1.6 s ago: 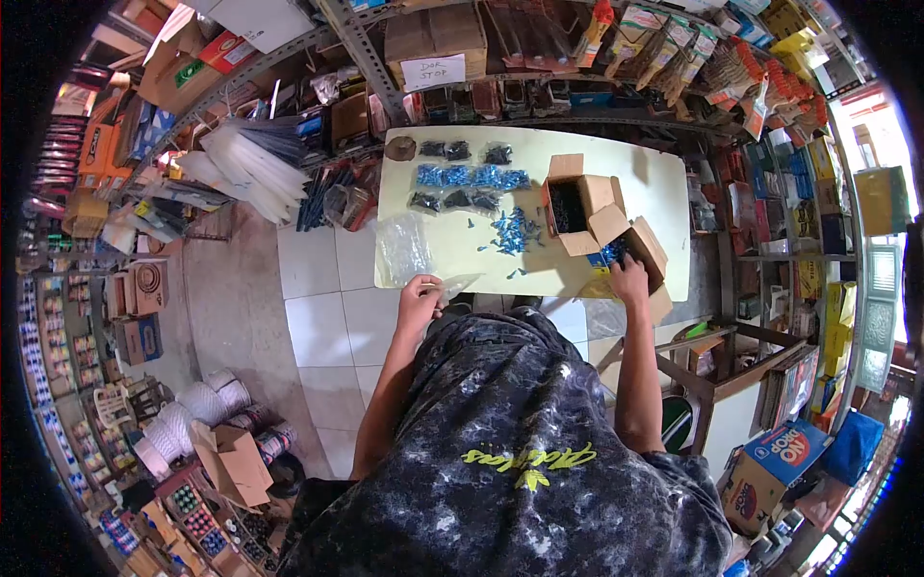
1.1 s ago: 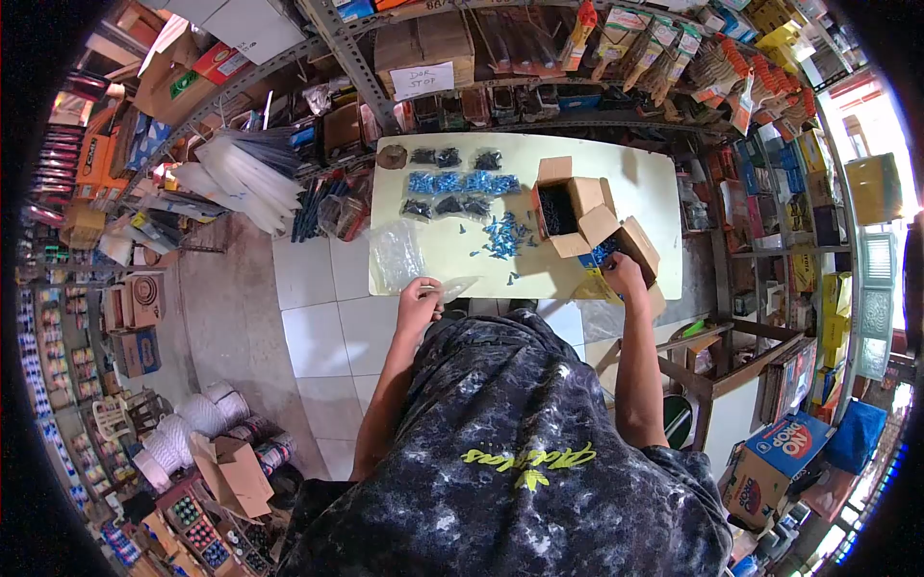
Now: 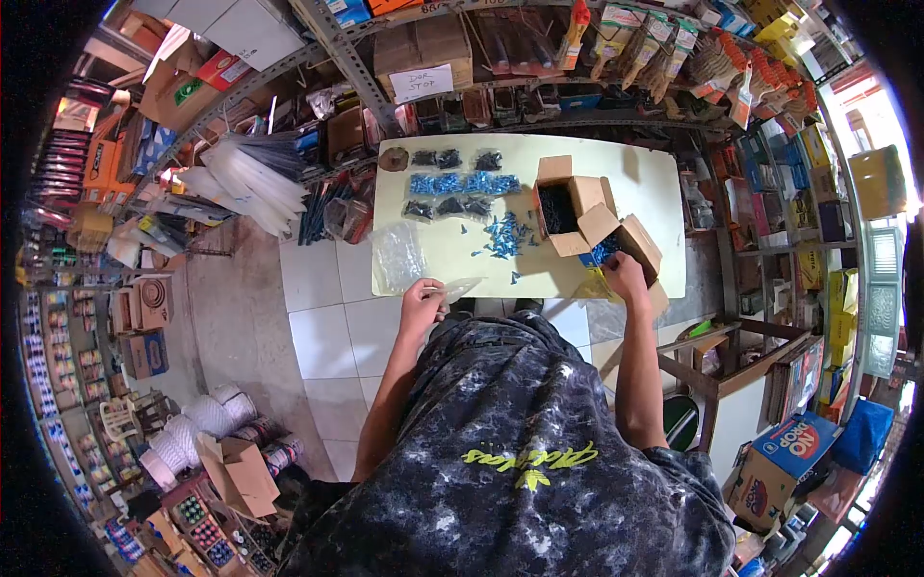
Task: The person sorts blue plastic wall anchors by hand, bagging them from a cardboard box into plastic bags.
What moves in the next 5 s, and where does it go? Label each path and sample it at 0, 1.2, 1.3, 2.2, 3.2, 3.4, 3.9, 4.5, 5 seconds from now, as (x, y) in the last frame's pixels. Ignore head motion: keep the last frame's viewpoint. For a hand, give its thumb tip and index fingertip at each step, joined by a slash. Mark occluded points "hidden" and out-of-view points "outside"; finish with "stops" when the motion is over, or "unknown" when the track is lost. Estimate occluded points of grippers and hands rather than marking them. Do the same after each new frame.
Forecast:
small clear plastic bag: (458, 290) (481, 293) (486, 290) (493, 285) (453, 286) (453, 285) (458, 285) stops
left hand: (443, 293)/(442, 286) (468, 299)/(466, 291) (473, 298)/(471, 290) (479, 291)/(478, 285) (438, 289)/(438, 283) (436, 288)/(438, 280) (441, 287)/(442, 281) stops
right hand: (601, 266)/(611, 264) (606, 268)/(611, 262) (607, 267)/(613, 262) (612, 260)/(614, 261) (557, 247)/(551, 235) (618, 249)/(618, 240) (603, 263)/(613, 260) (615, 258)/(621, 261) (583, 265)/(577, 266)

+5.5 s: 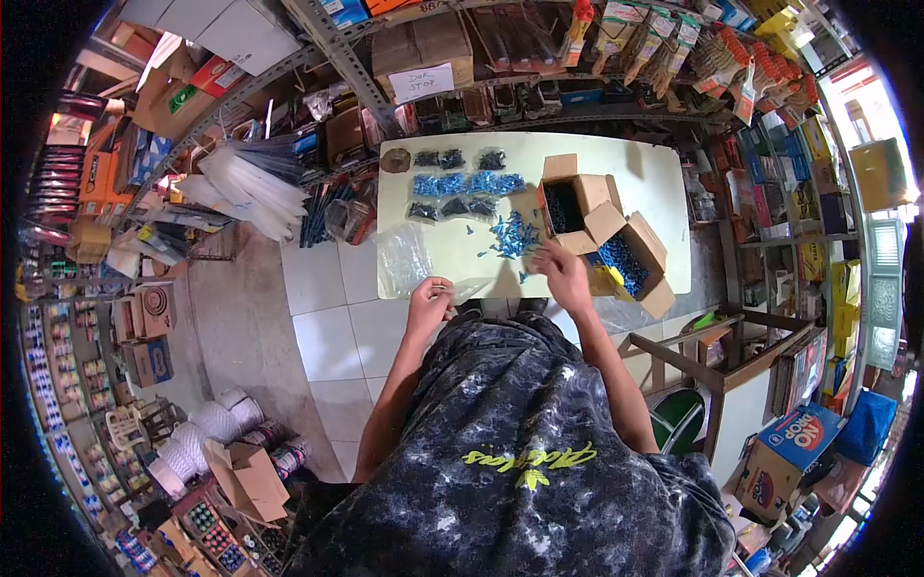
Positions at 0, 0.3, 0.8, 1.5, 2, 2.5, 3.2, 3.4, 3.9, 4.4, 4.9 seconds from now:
right hand: (548, 259)/(543, 251) (629, 245)/(633, 236) (609, 267)/(618, 258) (636, 253)/(634, 254) (612, 266)/(617, 261) (612, 262)/(617, 261) (599, 251)/(596, 254) (549, 277)/(548, 278) (546, 252)/(538, 249) (610, 265)/(620, 258) (613, 268)/(620, 266)

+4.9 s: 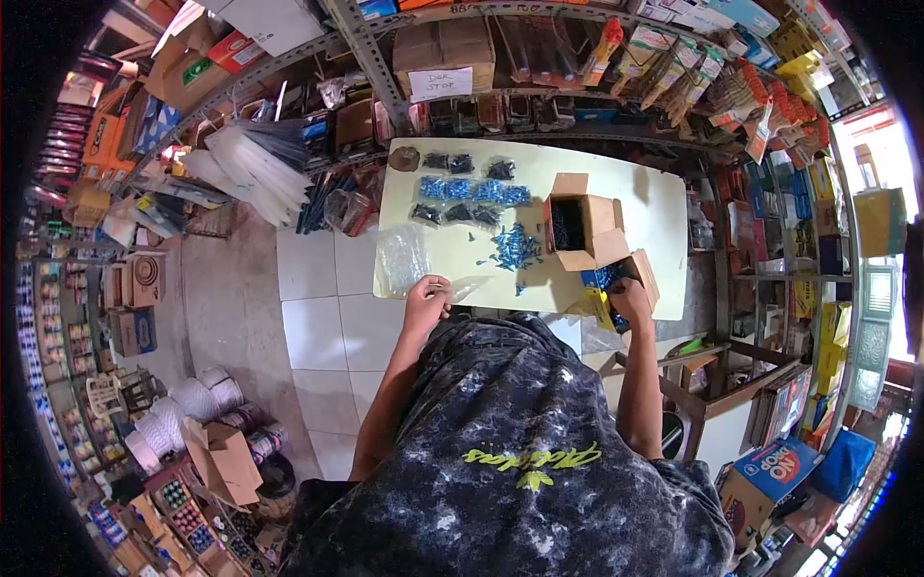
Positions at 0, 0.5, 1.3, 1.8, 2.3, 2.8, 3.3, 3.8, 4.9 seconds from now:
small clear plastic bag: (465, 288) (465, 293) (460, 294) (460, 288) (473, 284) (481, 280) (450, 276) (417, 276) (452, 279)
left hand: (444, 295)/(447, 284) (448, 295)/(450, 287) (441, 299)/(442, 292) (443, 285)/(440, 279) (463, 279)/(461, 274) (469, 277)/(469, 271) (443, 280)/(438, 276) (408, 279)/(406, 278) (445, 281)/(441, 281)
right hand: (610, 289)/(617, 288) (622, 266)/(619, 269) (535, 266)/(526, 264) (515, 272)/(501, 266) (489, 284)/(479, 271) (509, 280)/(497, 261) (512, 291)/(513, 280) (490, 294)/(488, 281) (469, 284)/(465, 267)

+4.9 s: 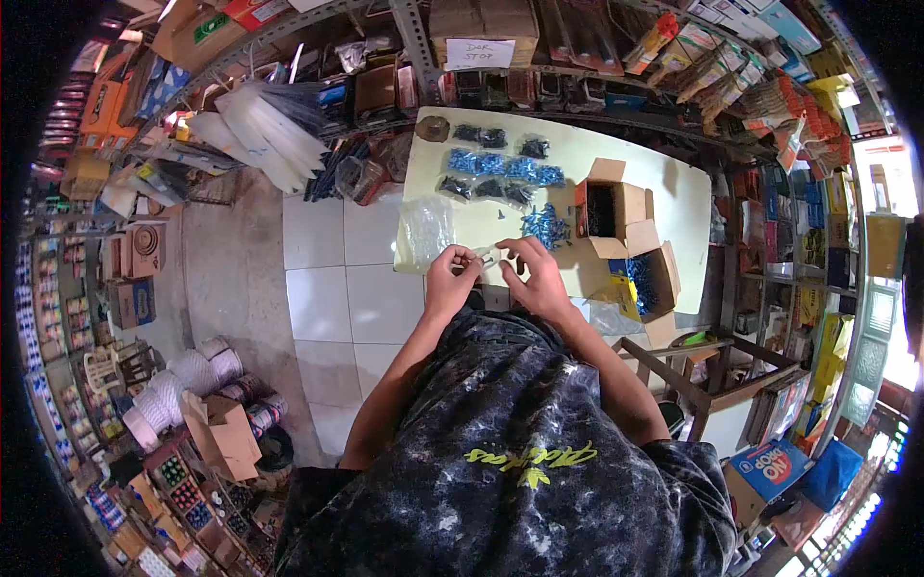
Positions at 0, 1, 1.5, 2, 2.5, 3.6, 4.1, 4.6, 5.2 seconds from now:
small clear plastic bag: (488, 260) (500, 266) (509, 267) (510, 261) (500, 254) (503, 259) (499, 265) (507, 264) (498, 263)
left hand: (479, 261)/(474, 260) (494, 267)/(489, 267) (502, 268)/(498, 268) (498, 266)/(496, 264) (493, 258)/(488, 258) (496, 265)/(490, 263) (492, 269)/(487, 268) (496, 268)/(492, 267) (491, 267)/(485, 265)
right hand: (508, 266)/(505, 248) (546, 267)/(552, 256) (522, 281)/(521, 259) (532, 257)/(535, 237) (546, 267)/(546, 252) (548, 261)/(544, 243) (543, 258)/(539, 248) (525, 270)/(519, 255) (531, 243)/(526, 224)

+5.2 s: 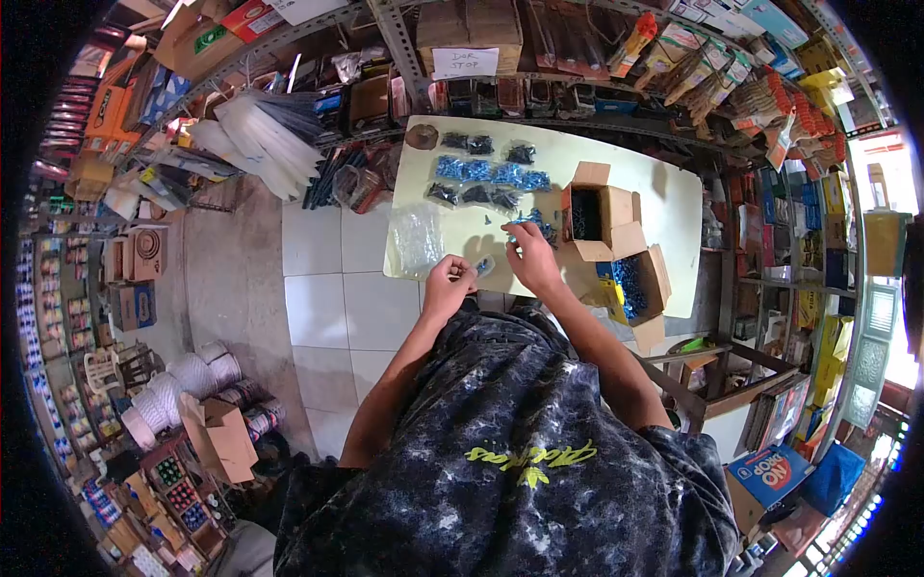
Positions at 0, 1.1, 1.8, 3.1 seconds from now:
right hand: (514, 246)/(508, 228) (512, 256)/(514, 234) (495, 262)/(495, 246) (531, 271)/(541, 260)

